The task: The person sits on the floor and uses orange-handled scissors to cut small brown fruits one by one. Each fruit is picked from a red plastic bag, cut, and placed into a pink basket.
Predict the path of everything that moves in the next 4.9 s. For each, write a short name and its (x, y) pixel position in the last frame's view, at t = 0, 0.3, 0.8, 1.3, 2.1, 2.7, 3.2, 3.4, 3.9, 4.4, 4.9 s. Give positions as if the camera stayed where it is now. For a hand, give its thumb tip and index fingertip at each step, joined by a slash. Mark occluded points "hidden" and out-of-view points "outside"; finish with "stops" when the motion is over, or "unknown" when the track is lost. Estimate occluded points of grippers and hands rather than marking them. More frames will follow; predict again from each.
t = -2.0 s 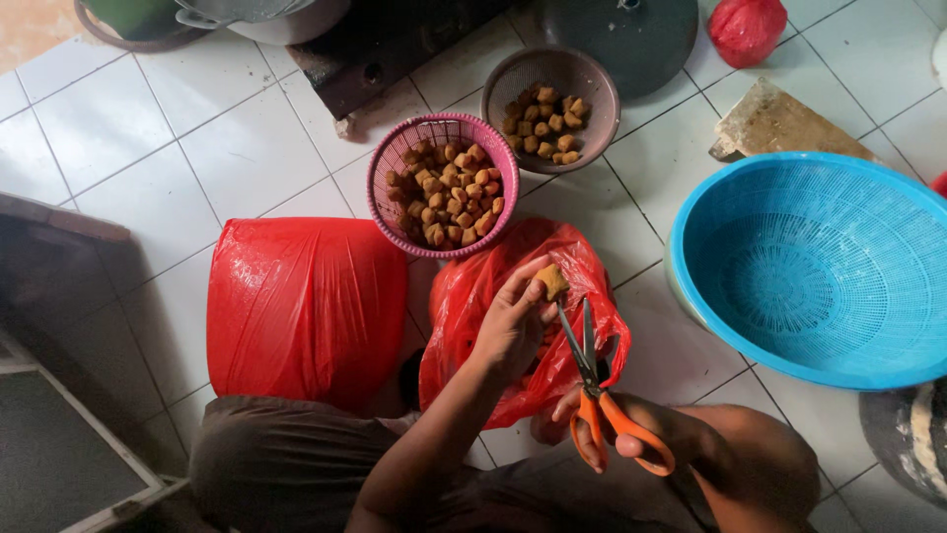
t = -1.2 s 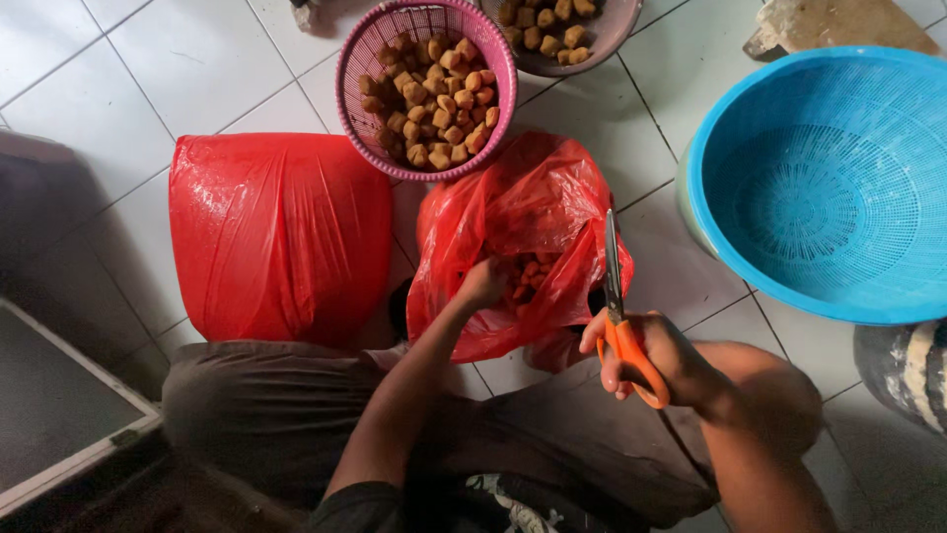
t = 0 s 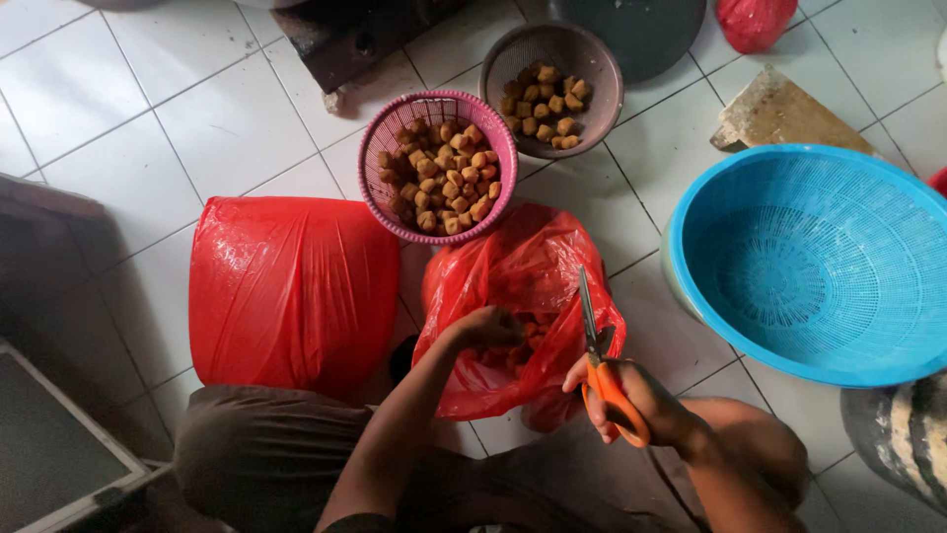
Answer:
orange-handled scissors: (596, 363) (593, 378) (594, 390) (595, 369) (591, 357) (583, 362) (584, 369) (584, 366) (583, 365) (602, 369) (606, 395)
small brown fruit: hidden (534, 257) (555, 283) (573, 305) (554, 296) (556, 128) hidden hidden hidden hidden hidden
small brown fruit: hidden hidden hidden hidden hidden hidden hidden hidden hidden (551, 262) (583, 319)
left hand: (529, 330)/(529, 326) (528, 261)/(541, 255) (550, 287)/(561, 281) (575, 316)/(576, 311) (544, 294)/(549, 288) (525, 179)/(512, 155) (520, 356)/(513, 345) (517, 354)/(504, 335) (529, 353)/(521, 337) (532, 266)/(551, 261) (577, 331)/(583, 324)
right hand: (594, 366)/(570, 386) (633, 432)/(554, 403) (640, 447)/(555, 417) (587, 394)/(582, 401) (588, 367)/(579, 377) (579, 382)/(561, 383) (578, 392)/(560, 388) (578, 383)/(561, 385) (582, 378)/(563, 384) (633, 425)/(566, 396) (637, 452)/(570, 429)

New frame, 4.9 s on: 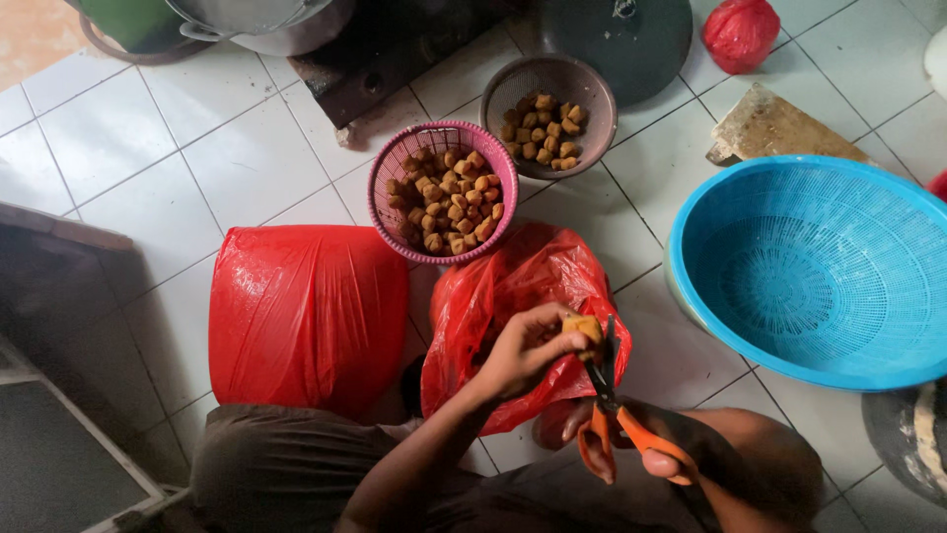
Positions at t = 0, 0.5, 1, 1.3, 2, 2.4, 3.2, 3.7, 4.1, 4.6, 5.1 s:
orange-handled scissors: (608, 403) (593, 382) (600, 372) (594, 370) (589, 376) (581, 373) (603, 377) (599, 402) (610, 375) (631, 369) (620, 372)
small brown fruit: (583, 330) (564, 337) (570, 326) (537, 320) hidden hidden hidden hidden hidden hidden hidden
small brown fruit: hidden hidden hidden hidden hidden hidden (559, 275) (564, 314) (564, 314) hidden hidden
left hand: (578, 341)/(584, 335) (582, 352)/(585, 333) (551, 320)/(564, 310) (535, 315)/(534, 313) (543, 347)/(527, 345) (547, 394)/(535, 367) (543, 275)/(556, 249) (558, 315)/(567, 268) (556, 312)/(561, 269) (536, 352)/(542, 346) (512, 371)/(506, 346)
right hand: (640, 457)/(576, 439) (582, 410)/(581, 399) (596, 394)/(580, 392) (589, 388)/(574, 394) (585, 391)/(571, 399) (576, 401)/(562, 398) (636, 423)/(568, 406) (641, 457)/(567, 434) (605, 409)/(592, 408) (615, 416)/(604, 403) (608, 415)/(596, 403)

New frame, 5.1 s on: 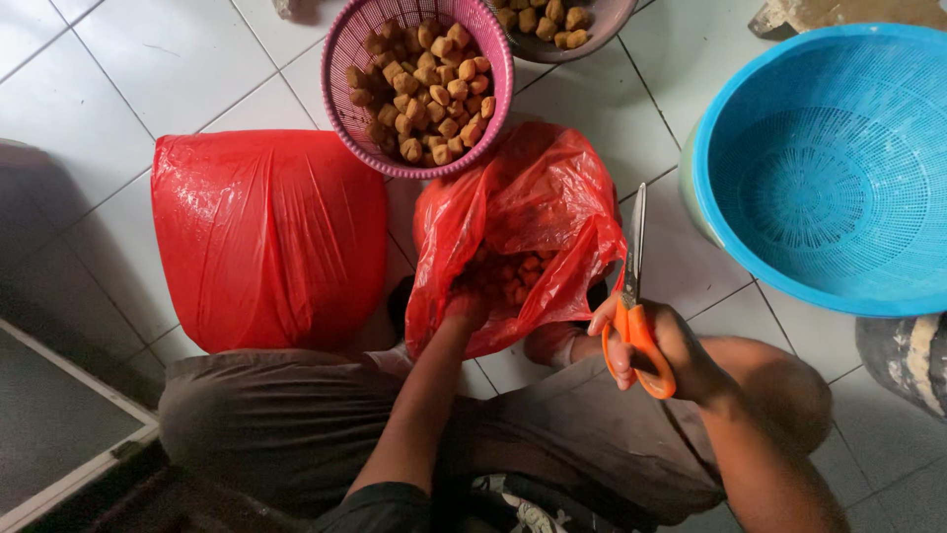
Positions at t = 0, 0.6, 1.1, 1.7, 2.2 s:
orange-handled scissors: (630, 299) (619, 298) (605, 328) (632, 289) (621, 300)
small brown fruit: hidden (532, 256) (559, 205) (541, 185) hidden
left hand: (505, 283)/(498, 256) (537, 257)/(544, 245) (545, 214)/(565, 188) (530, 188)/(544, 173) (558, 214)/(567, 193)
right hand: (614, 347)/(600, 331) (612, 324)/(590, 324) (650, 395)/(563, 356) (613, 320)/(602, 319) (617, 363)/(592, 335)

